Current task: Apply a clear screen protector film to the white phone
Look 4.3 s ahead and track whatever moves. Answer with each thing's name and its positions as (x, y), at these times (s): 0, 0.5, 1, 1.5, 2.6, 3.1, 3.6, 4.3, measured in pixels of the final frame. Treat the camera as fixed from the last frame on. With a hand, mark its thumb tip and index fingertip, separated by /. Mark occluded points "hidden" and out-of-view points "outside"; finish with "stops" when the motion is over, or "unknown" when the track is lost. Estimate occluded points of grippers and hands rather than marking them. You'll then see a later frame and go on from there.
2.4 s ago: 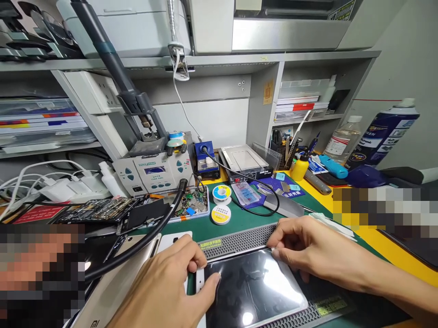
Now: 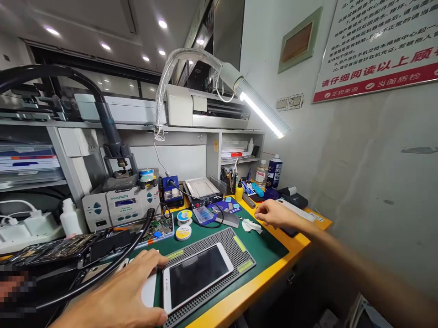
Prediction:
black squeegee card with grey edge: (231, 220) (229, 217) (231, 265) (205, 282) (175, 289) hidden hidden (210, 273)
left hand: (154, 311)/(169, 264) (163, 322)/(170, 276) (164, 317)/(165, 276) (162, 322)/(163, 279) (162, 320)/(164, 278) (165, 312)/(167, 278) (166, 314)/(164, 280) (165, 317)/(161, 281)
right hand: (252, 216)/(257, 220) (227, 215)/(228, 210) (232, 263)/(241, 258) (203, 277)/(212, 275) (182, 297)/(188, 288) (170, 316)/(177, 291) (236, 257)/(240, 265) (225, 280)/(217, 273)

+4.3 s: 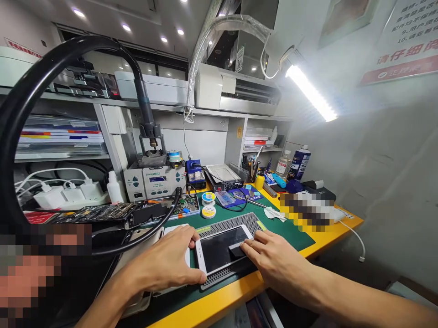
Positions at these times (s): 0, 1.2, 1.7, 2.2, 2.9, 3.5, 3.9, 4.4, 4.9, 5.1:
black squeegee card with grey edge: (238, 250) (223, 254) (213, 251) (210, 256) (217, 277) (235, 261) (226, 261) (225, 264) (223, 256) (223, 243)
left hand: (204, 278)/(196, 249) (201, 279)/(196, 248) (201, 279)/(196, 248) (201, 281)/(196, 249) (203, 282)/(197, 249) (199, 280)/(197, 248) (196, 276)/(198, 248) stops
right hand: (253, 257)/(244, 250) (234, 258)/(233, 256) (226, 259)/(226, 258) (219, 255)/(219, 254) (232, 291)/(232, 286) (232, 255)/(244, 255) (224, 253)/(235, 253) (223, 259)/(235, 250) (222, 264)/(229, 248) (221, 246)/(228, 239)

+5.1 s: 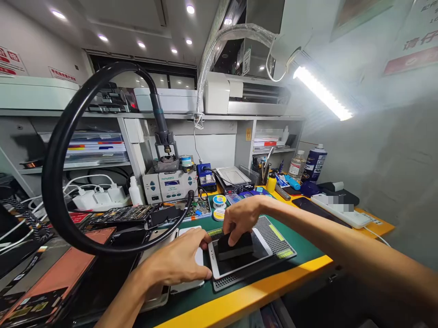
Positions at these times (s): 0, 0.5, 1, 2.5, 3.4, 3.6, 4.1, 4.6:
black squeegee card with grey edge: (235, 246) (251, 238) (260, 229) hidden hidden hidden hidden hidden
left hand: (211, 274)/(212, 248) (208, 273)/(210, 248) (207, 271)/(210, 248) (219, 282)/(216, 244) stops
right hand: (233, 249)/(240, 242) (246, 244)/(254, 237) (256, 233)/(259, 232) (252, 228)/(237, 226) (245, 231)/(232, 236) stops

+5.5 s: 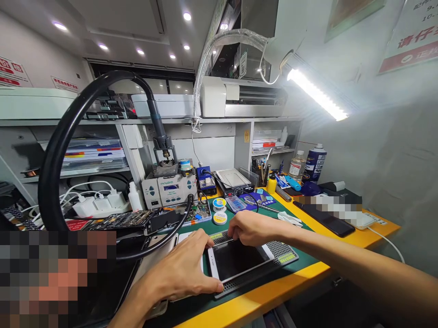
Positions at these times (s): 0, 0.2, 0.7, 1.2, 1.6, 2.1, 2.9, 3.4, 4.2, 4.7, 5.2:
clear plastic film: (240, 258) (239, 258) (239, 258) (239, 257) (240, 257) (240, 255) (240, 242) (238, 228) (245, 186) (246, 175) hidden
left hand: (220, 290)/(214, 251) (220, 288)/(214, 250) (220, 288)/(214, 251) (221, 287)/(215, 250) (220, 287)/(214, 250) (220, 287)/(214, 250) (223, 239)/(216, 256) (214, 217)/(214, 236) (210, 217)/(213, 232) (213, 222)/(216, 235) (214, 223)/(217, 237)
right hand: (242, 236)/(230, 241) (243, 238)/(230, 240) (240, 237)/(230, 242) (242, 238)/(228, 240) (244, 238)/(228, 240) (240, 239)/(228, 239) (244, 226)/(236, 223) (273, 226)/(261, 223) unknown

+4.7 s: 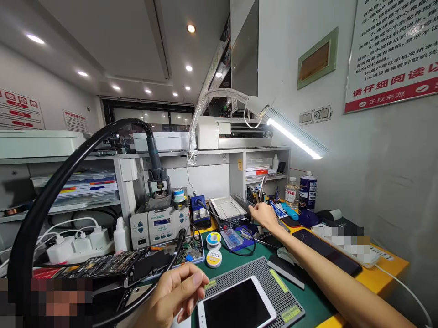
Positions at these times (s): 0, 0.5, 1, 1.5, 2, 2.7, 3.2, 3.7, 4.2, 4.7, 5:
black-rimmed glass screen protector: hidden (228, 208) (228, 207) (227, 208) (229, 210) (234, 193) (193, 254) (219, 284) (208, 246) (203, 262) (198, 258)
left hand: (203, 270)/(207, 286) (204, 272)/(208, 289) (206, 275)/(209, 290) (206, 276)/(208, 290) (207, 280)/(210, 291) (205, 270)/(208, 276) (180, 249)/(186, 250) (206, 272)/(205, 285) (192, 253)/(198, 254) (196, 254)/(201, 264) (187, 252)/(190, 253)
right hand: (250, 213)/(252, 209) (241, 224)/(240, 220) (243, 217)/(242, 211) (240, 221)/(238, 215) (240, 216)/(241, 217) (241, 205)/(240, 208) (217, 250)/(221, 259) (226, 234)/(232, 246) (212, 253)/(214, 260) (213, 270)/(219, 280) (215, 274)/(225, 286)

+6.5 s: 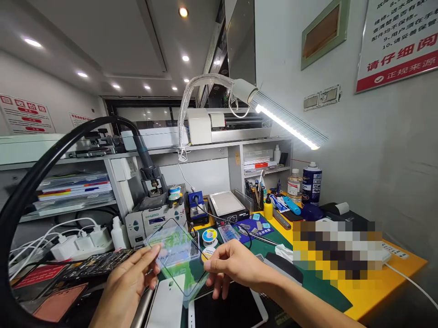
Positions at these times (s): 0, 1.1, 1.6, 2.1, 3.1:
black-rimmed glass screen protector: (179, 256) (181, 253) (177, 257) (169, 270) (179, 255)
left hand: (162, 249)/(162, 247) (169, 255)/(176, 258) (159, 254)/(168, 260) (168, 257)/(173, 260) (172, 253)/(172, 272)
right hand: (204, 267)/(211, 278) (200, 264)/(203, 281) unknown

